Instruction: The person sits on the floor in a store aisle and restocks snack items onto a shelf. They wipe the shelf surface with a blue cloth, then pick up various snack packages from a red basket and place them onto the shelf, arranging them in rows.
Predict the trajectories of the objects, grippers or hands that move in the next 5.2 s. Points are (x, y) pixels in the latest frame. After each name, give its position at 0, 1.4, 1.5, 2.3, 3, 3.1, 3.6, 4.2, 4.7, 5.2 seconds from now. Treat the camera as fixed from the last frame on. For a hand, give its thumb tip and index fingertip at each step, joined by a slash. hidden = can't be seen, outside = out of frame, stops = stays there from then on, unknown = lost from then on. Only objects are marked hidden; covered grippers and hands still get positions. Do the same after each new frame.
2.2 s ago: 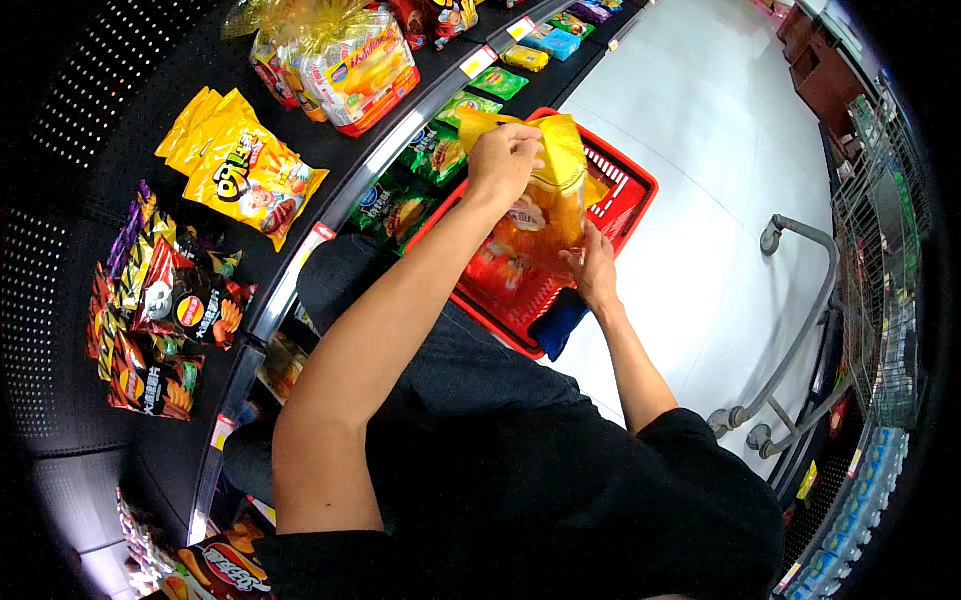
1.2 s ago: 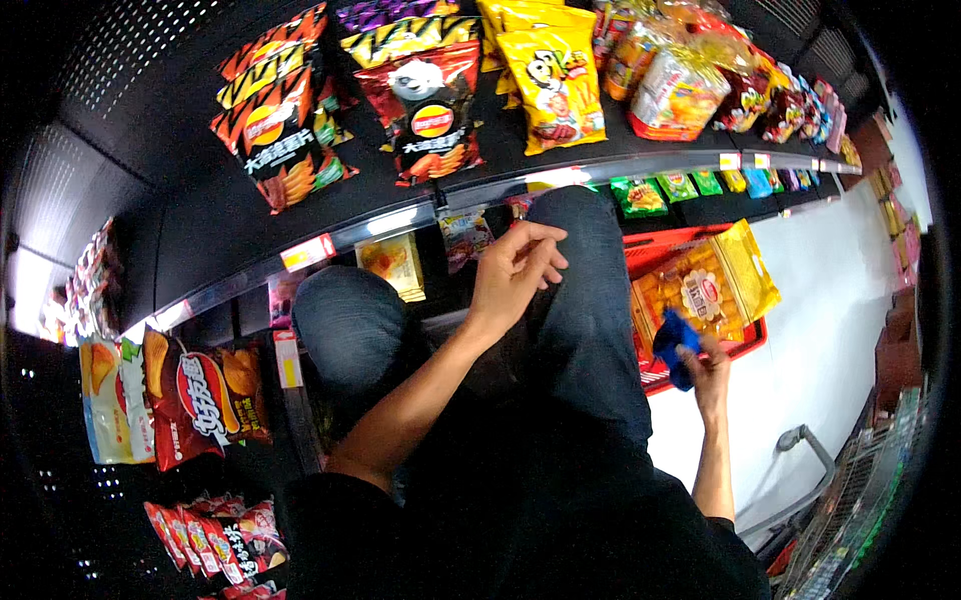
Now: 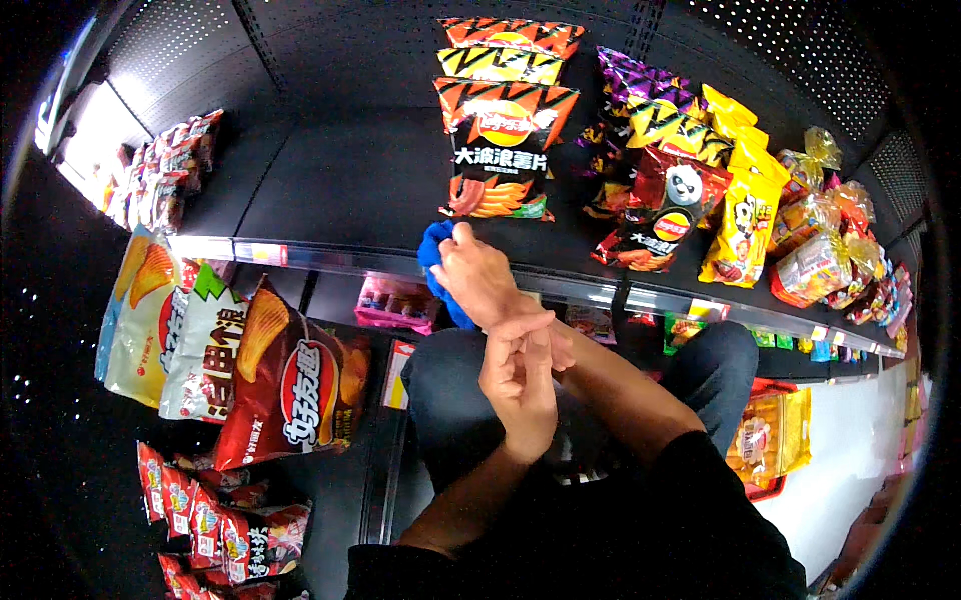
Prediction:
blue cloth: (440, 264) (278, 221) (273, 221) (306, 176) (377, 163) (368, 155) (329, 125) (195, 223) (305, 162) (389, 192)
left hand: (540, 331)/(543, 318) (303, 220)/(282, 224) (298, 219)/(274, 225) (339, 177)/(322, 167) (405, 172)/(406, 153) (400, 165)/(396, 143) (333, 135)/(326, 124) (230, 210)/(219, 208) (326, 166)/(310, 160) (390, 213)/(386, 207)
right hand: (436, 269)/(450, 260) (623, 343)/(609, 322) (626, 343)/(612, 322) (612, 351)/(603, 333) (599, 349)/(590, 338) (596, 351)/(586, 338) (590, 371)/(579, 358) (582, 373)/(571, 355) (578, 375)/(568, 359) (580, 341)/(579, 340)

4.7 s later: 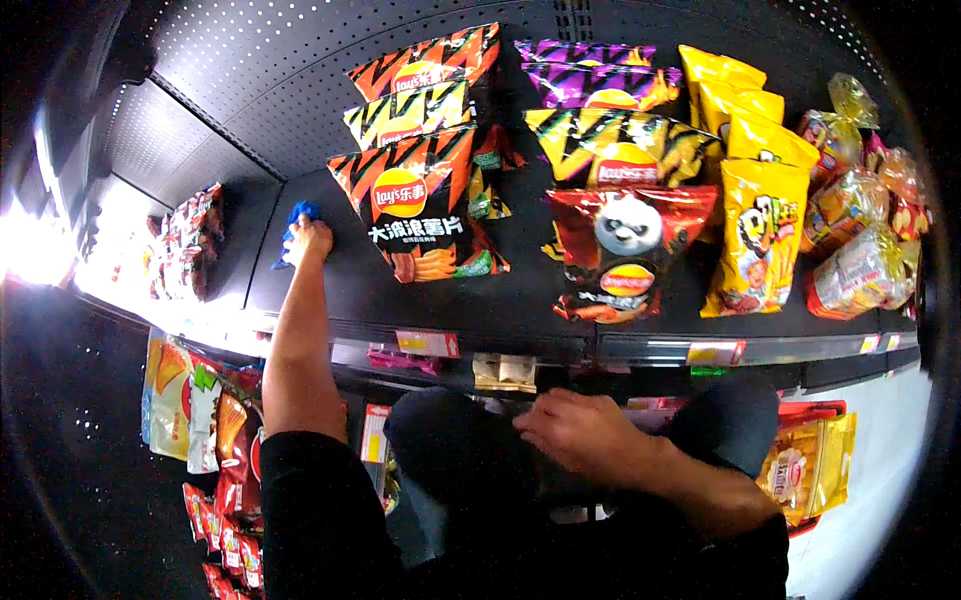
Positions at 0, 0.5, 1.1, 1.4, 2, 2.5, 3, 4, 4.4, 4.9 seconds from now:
blue cloth: (297, 223) (363, 254) (431, 292) (502, 310) (556, 398) (611, 521) outside hidden hidden hidden
left hand: (316, 225)/(303, 220) (365, 273)/(363, 265) (438, 317)/(433, 311) (497, 319)/(490, 313) (525, 368)/(525, 352) (548, 447)/(570, 407) (633, 528)/(654, 467) (671, 577)/(686, 563) (681, 588)/(694, 579) (727, 559)/(733, 543)
right hand: (534, 443)/(525, 425) (535, 407)/(539, 403) (560, 395)/(562, 387) (579, 376)/(576, 366) (622, 358)/(610, 343) (615, 458)/(600, 428) (688, 529)/(692, 517) (769, 578)/(779, 559) (798, 599)/(809, 553) (797, 583)/(806, 542)

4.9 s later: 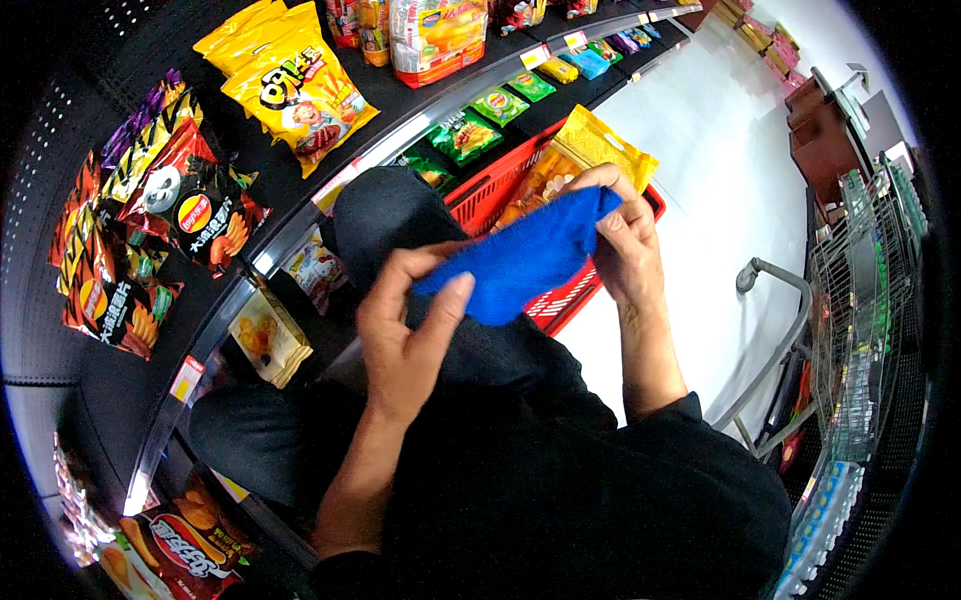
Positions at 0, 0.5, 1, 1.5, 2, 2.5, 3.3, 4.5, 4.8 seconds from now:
large yellow bag of soft bread rolls: (571, 168) (571, 168) (571, 168) (571, 168) (571, 168) (571, 168) (582, 188) (529, 53) outside
blue cloth: (522, 258) (580, 246) (621, 249) (581, 292) (591, 291) (581, 297) (577, 312) stops
left hand: (468, 280)/(459, 266) (562, 252)/(566, 225) (544, 255)/(542, 221) (496, 247)/(504, 239) (489, 251)/(498, 243) (488, 252)/(496, 244) (486, 254)/(497, 247) (459, 191)/(350, 103) (222, 125)/(221, 75)
right hand: (607, 215)/(575, 190) (597, 271)/(576, 184) (637, 245)/(637, 236) (560, 318)/(568, 299) (549, 327)/(549, 321) (557, 315)/(553, 307) (623, 186)/(627, 193) (720, 13)/outside unknown

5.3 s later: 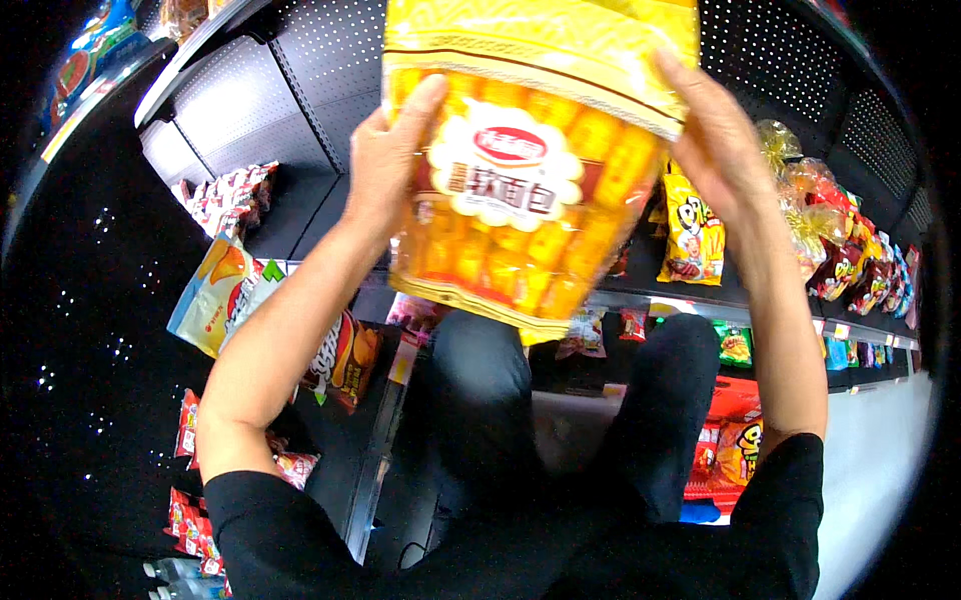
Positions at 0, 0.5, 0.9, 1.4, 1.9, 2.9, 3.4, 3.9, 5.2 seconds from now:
large yellow bag of soft bread rolls: (526, 150) (366, 130) (336, 146) (317, 151) (307, 156) (298, 150) (284, 148) (305, 145) (299, 146)
left hand: (440, 91)/(447, 106) (308, 93)/(316, 110) (291, 120)/(293, 132) (288, 124)/(285, 134) (367, 158)/(347, 160) (341, 196)/(309, 196) (326, 194)/(297, 191) (343, 196)/(307, 197) (545, 144)/(546, 122)
right hand: (666, 57)/(631, 48) (405, 173)/(419, 157) (366, 171)/(388, 152) (337, 175)/(349, 154) (349, 204)/(346, 201) (449, 307)/(437, 303) (445, 316)/(432, 308) (446, 319)/(435, 307) (765, 452)/(783, 445)

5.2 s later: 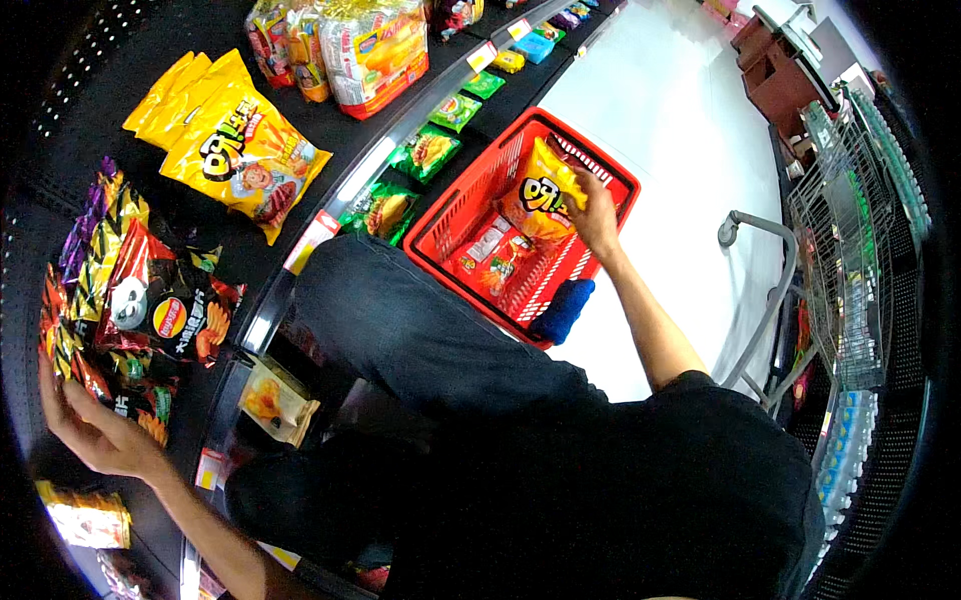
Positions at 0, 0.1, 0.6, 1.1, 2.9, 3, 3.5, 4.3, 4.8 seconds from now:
yellow potato snack bag: (544, 193) (547, 194) (531, 200) (533, 141) (87, 493) (82, 486) (75, 464) stops
left hand: (61, 390)/(42, 369) (97, 393)/(75, 372) (191, 366)/(182, 343) (319, 360)/(251, 317) (110, 512)/(106, 503) (108, 505)/(102, 496) (104, 480)/(92, 483) (102, 488)/(96, 491) (28, 406)/(48, 422)
right hand: (558, 195)/(568, 170) (581, 198)/(595, 172) (575, 199)/(574, 198) (654, 72)/(630, 58) (118, 480)/(98, 443) (114, 473)/(93, 438) (106, 457)/(88, 428) (133, 496)/(116, 479) (202, 506)/(190, 503)

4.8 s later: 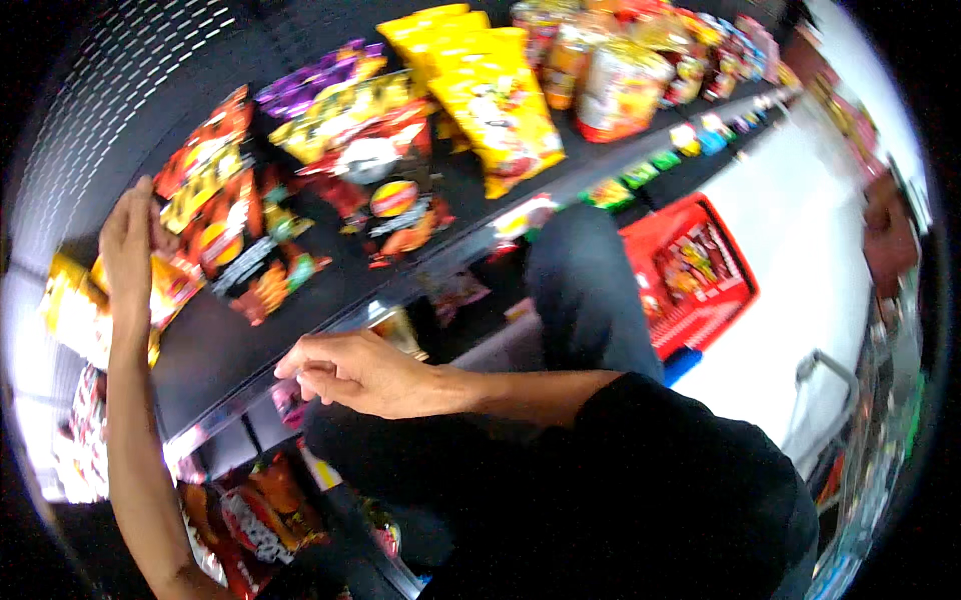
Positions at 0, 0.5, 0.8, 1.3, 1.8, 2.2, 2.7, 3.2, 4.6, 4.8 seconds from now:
dark red potato snack bag: (695, 262) (695, 262) (695, 262) (685, 261) (686, 261) (700, 213) (519, 175) (181, 314) (144, 319) (144, 317)
left hand: (143, 183)/(153, 217) (411, 266)/(413, 267) (395, 260)/(400, 263) (413, 262)/(414, 270) (448, 268)/(442, 270) (523, 288)/(508, 260) (551, 309)/(460, 218) (248, 395)/(213, 337) (160, 343)/(154, 341) (163, 344)/(156, 345)
right hand: (308, 382)/(289, 374) (675, 242)/(674, 229) (686, 282)/(701, 277) (705, 271)/(715, 273) (713, 260)/(716, 253) (770, 186)/(761, 177) (615, 42)/(593, 15) (256, 346)/(237, 235) (175, 332)/(168, 288) (181, 326)/(173, 284)

